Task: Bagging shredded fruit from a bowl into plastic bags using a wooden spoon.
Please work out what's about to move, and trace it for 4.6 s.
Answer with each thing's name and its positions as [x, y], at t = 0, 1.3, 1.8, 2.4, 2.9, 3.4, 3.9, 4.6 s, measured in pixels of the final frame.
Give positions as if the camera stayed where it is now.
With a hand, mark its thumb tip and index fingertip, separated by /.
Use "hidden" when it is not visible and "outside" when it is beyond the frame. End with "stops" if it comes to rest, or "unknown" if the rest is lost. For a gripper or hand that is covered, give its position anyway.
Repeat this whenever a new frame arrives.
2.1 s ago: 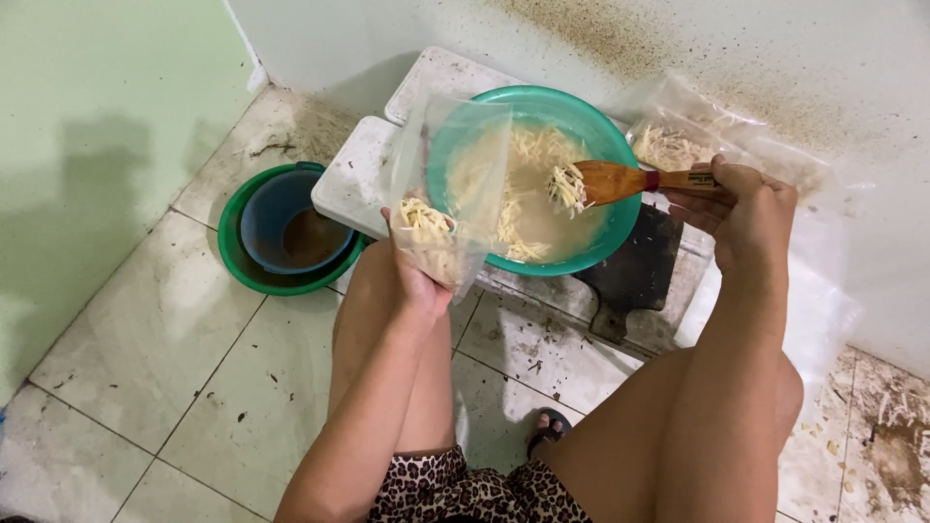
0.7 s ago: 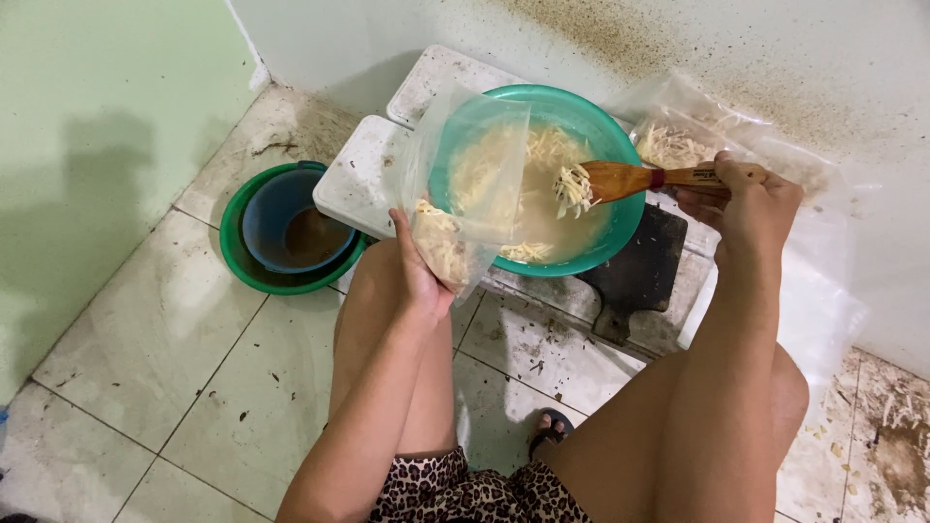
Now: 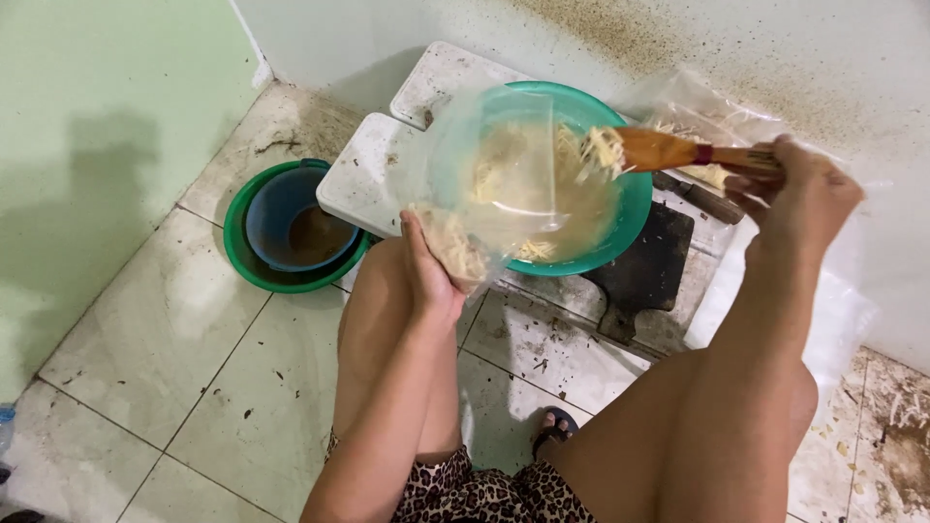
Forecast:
wooden spoon: [697, 154] [593, 186] [538, 211] [544, 207] [576, 215] [589, 225] stops
clear plastic bag of shredded fruit: [477, 200] [537, 231] [524, 240] [517, 230] [524, 229] [525, 227] [524, 229] [533, 234]
left hand: [402, 217]/[430, 198] [438, 247]/[454, 221] [444, 256]/[474, 228] [437, 245]/[457, 227] [440, 247]/[452, 222] [433, 250]/[434, 230] [435, 256]/[421, 242] [441, 253]/[433, 234]
right hand: [775, 140]/[760, 149] [659, 130]/[649, 148] [567, 180]/[568, 184] [579, 184]/[585, 174] [626, 191]/[628, 180] [643, 191]/[641, 180] [630, 197]/[639, 187] [641, 192]/[639, 186]

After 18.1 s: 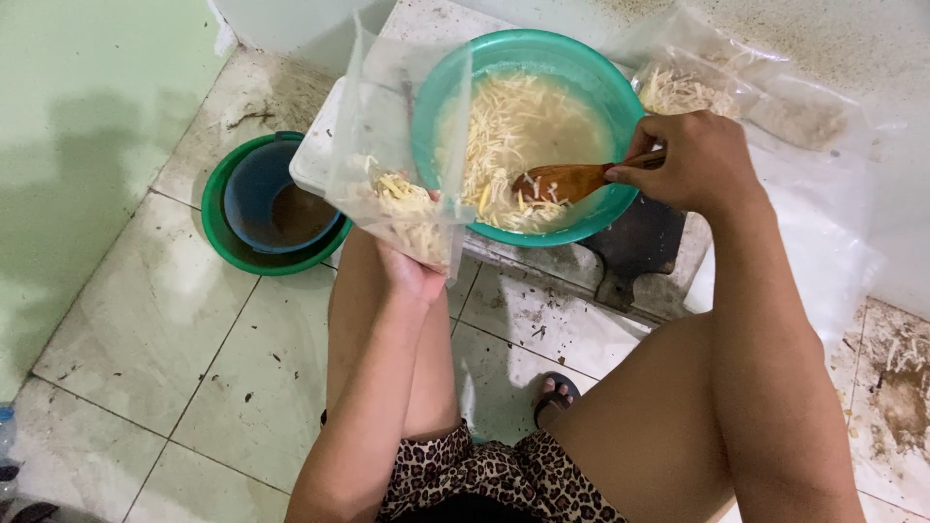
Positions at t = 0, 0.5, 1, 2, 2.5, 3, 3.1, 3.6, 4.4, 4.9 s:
wooden spoon: [599, 174] [603, 188] [603, 190] [603, 178] [584, 186] [585, 183] [591, 179] [619, 154] [617, 166] [633, 147]
clear plastic bag of shredded fruit: [404, 167] [422, 169] [428, 168] [427, 168] [427, 168] [428, 168] [427, 167] [426, 166] [430, 168] [448, 170]
left hand: [348, 186]/[408, 172] [350, 186]/[408, 171] [353, 184]/[411, 171] [351, 185]/[413, 167] [353, 183]/[413, 169] [354, 185]/[413, 170] [354, 186]/[412, 171] [353, 197]/[408, 167] [355, 195]/[411, 168] [365, 200]/[396, 167]
right hand: [611, 172]/[639, 163] [610, 187]/[636, 177] [604, 186]/[624, 182] [610, 175]/[624, 166] [588, 180]/[608, 172] [591, 177]/[606, 170] [596, 174]/[609, 168] [632, 156]/[647, 155] [628, 169]/[650, 162] [661, 141]/[660, 151]

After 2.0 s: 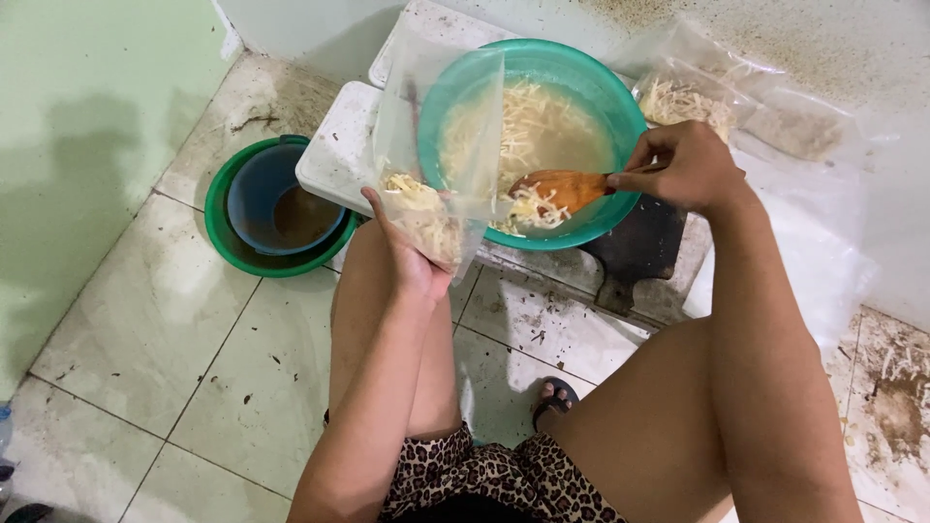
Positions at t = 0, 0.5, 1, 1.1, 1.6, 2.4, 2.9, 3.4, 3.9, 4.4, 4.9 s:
wooden spoon: [604, 183] [586, 191] [587, 189] [592, 184] [620, 160] [618, 172] [633, 153] [667, 114] [787, 59] [797, 71] [710, 114]
clear plastic bag of shredded fruit: [433, 171] [433, 172] [433, 171] [433, 170] [432, 170] [436, 171] [454, 174] [482, 175] stops
left hand: [359, 186]/[419, 171] [362, 185]/[419, 173] [362, 187]/[418, 173] [363, 188]/[418, 174] [361, 198]/[414, 171] [364, 196]/[417, 172] [373, 202]/[402, 171] [384, 202]/[380, 189] [381, 201]/[376, 196] [380, 196]/[378, 185] [373, 203]/[374, 190]
right hand: [611, 180]/[625, 173] [590, 186]/[609, 177] [592, 183]/[608, 176] [597, 179]/[610, 174] [632, 162]/[648, 162] [629, 175]/[650, 169] [660, 148]/[659, 158] [732, 125]/[731, 127] [876, 57]/[848, 71] [893, 66]/[859, 83] [819, 92]/[798, 100]

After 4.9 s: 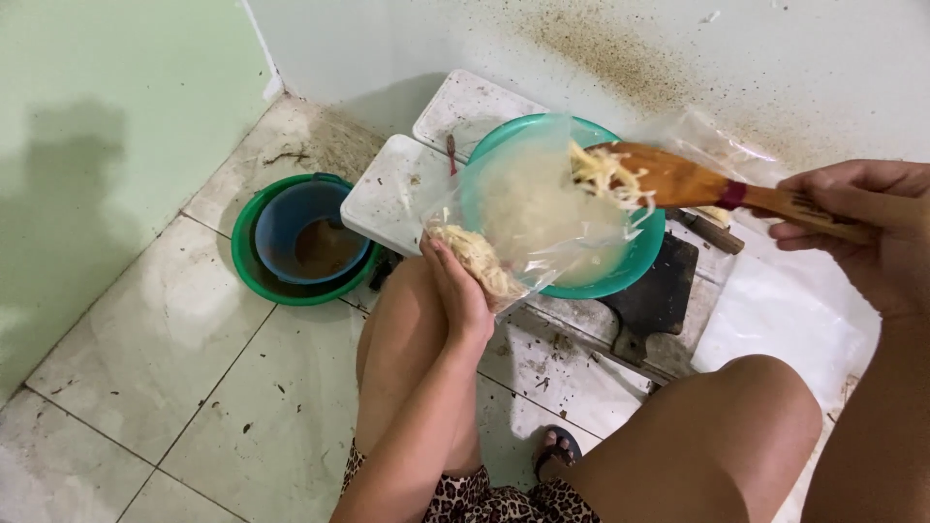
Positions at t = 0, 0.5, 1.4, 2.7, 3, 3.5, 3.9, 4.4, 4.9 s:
wooden spoon: [727, 193] [599, 215] [543, 225] [571, 254] [591, 237] [606, 251] [618, 241] [601, 240] [563, 249]
clear plastic bag of shredded fruit: [523, 221] [535, 231] [530, 229] [545, 241] [546, 241] [549, 240] [550, 242] [554, 250] [549, 252]
left hand: [432, 243]/[422, 231] [441, 252]/[433, 228] [444, 255]/[437, 245] [455, 259]/[446, 246] [459, 258]/[448, 239] [462, 259]/[446, 247] [458, 260]/[452, 236] [464, 261]/[457, 242] [466, 260]/[470, 234]
right hand: [817, 185]/[800, 189] [651, 197]/[647, 196] [567, 219]/[565, 213] [616, 251]/[606, 240] [631, 239]/[622, 224] [652, 240]/[642, 230] [664, 235]/[658, 222] [643, 244]/[630, 229] [611, 272]/[598, 251]

